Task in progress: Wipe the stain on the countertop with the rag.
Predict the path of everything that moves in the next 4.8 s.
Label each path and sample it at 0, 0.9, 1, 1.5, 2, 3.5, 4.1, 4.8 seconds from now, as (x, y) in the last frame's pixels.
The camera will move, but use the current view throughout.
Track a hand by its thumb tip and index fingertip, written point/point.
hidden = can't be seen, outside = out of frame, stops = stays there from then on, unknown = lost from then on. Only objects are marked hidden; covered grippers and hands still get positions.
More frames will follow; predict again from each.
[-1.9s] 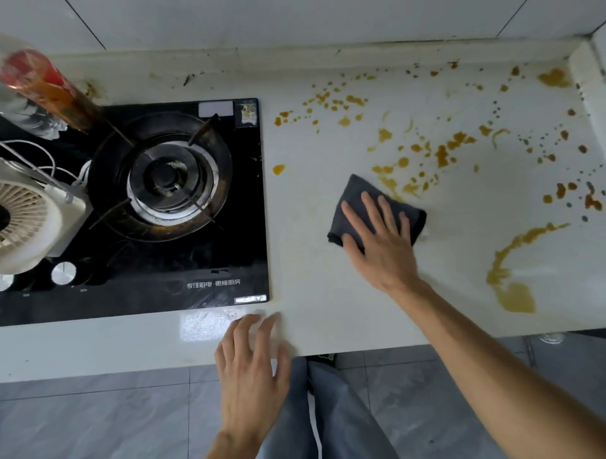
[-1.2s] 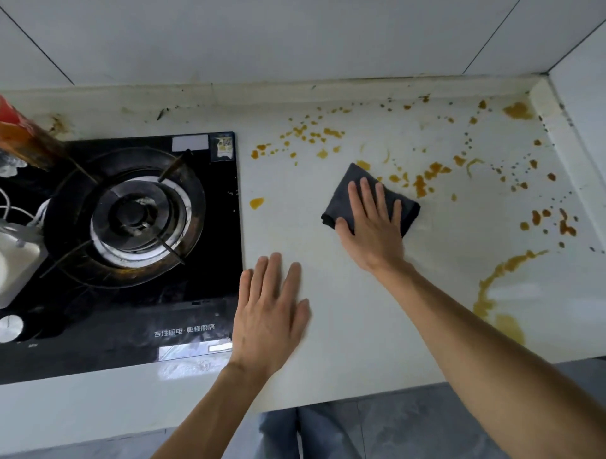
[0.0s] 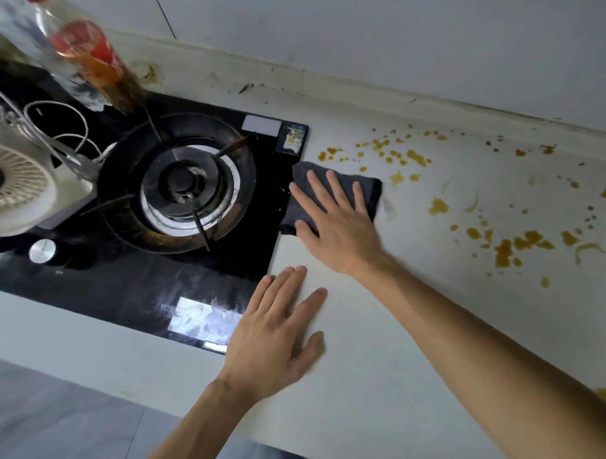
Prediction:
dark gray rag: (331, 200) (367, 188) (367, 162) (405, 186) (432, 220) (491, 192) (562, 189) outside
left hand: (316, 330)/(316, 289) (315, 332)/(317, 291) (314, 333)/(317, 293) (321, 328)/(321, 288) (320, 328)/(320, 289) (418, 263)/(413, 229) stops
right hand: (302, 222)/(299, 185) (338, 206)/(344, 171) (340, 179)/(344, 147) (372, 203)/(381, 168) (398, 237)/(409, 201) (456, 203)/(464, 170) (528, 188)/(548, 163) (576, 183)/(602, 166)

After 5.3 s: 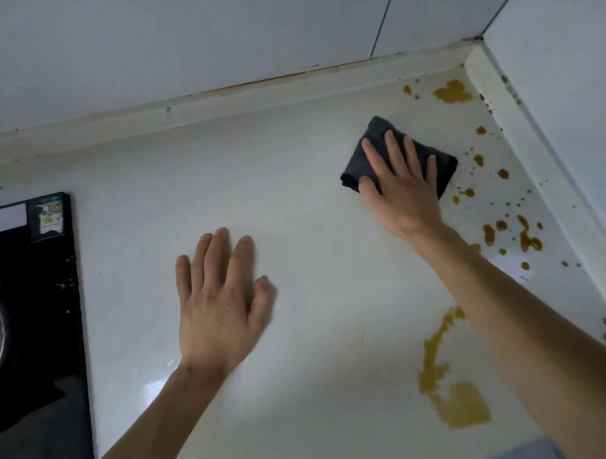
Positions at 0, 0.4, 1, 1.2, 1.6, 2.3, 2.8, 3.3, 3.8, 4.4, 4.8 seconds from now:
dark gray rag: (399, 162) (404, 242) (424, 275) (381, 330) (459, 302) (468, 379) (487, 379) (466, 386) (510, 371) (489, 262) (460, 244)
left hand: (256, 280)/(241, 245) (257, 281)/(241, 247) (256, 283)/(244, 250) (256, 284)/(243, 252) (313, 305)/(302, 265) (341, 323)/(326, 286) (343, 324)/(329, 286) (343, 324)/(329, 283) (341, 323)/(327, 283) (355, 304)/(342, 264) (356, 268)/(338, 233)
right hand: (370, 179)/(373, 143) (372, 266)/(368, 223) (387, 294)/(392, 250) (346, 353)/(349, 304) (421, 318)/(429, 274) (447, 362)/(447, 317) (483, 339)/(478, 316) (461, 457)/(450, 426) (460, 384)/(468, 332) (445, 268)/(456, 227) (420, 259)/(424, 216)

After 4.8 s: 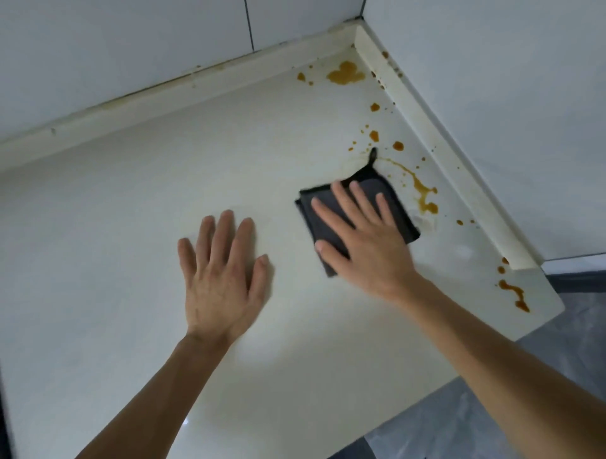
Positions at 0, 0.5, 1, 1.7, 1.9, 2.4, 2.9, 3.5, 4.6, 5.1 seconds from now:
dark gray rag: (356, 220) (339, 194) (304, 171) (319, 102) (326, 90) (332, 104) (365, 120) (375, 154) (427, 205) (398, 264)
right hand: (323, 240)/(322, 198) (306, 214)/(304, 176) (275, 196)/(266, 159) (288, 117)/(290, 85) (291, 100)/(298, 72) (299, 120)/(303, 86) (328, 132)/(342, 97) (341, 173)/(346, 134) (390, 217)/(400, 178) (387, 298)/(362, 257)

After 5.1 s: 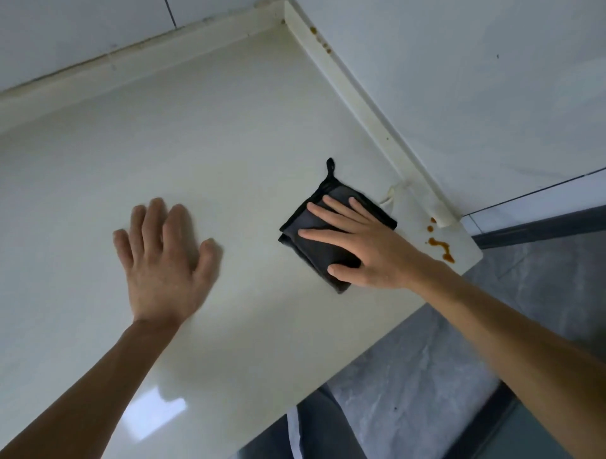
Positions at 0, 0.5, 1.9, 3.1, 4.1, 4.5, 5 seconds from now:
dark gray rag: (337, 232) (339, 223) (457, 136) (360, 245) (376, 193) (398, 227) (451, 266)
left hand: (206, 243)/(175, 215) (204, 242)/(173, 214) (204, 244)/(176, 217) (235, 251)/(216, 218) (272, 259)/(258, 226) stops
right hand: (331, 265)/(304, 230) (288, 220)/(295, 223) (480, 86)/(490, 154) (330, 255)/(329, 221) (348, 191)/(356, 158) (370, 217)/(386, 185) (427, 262)/(443, 231)

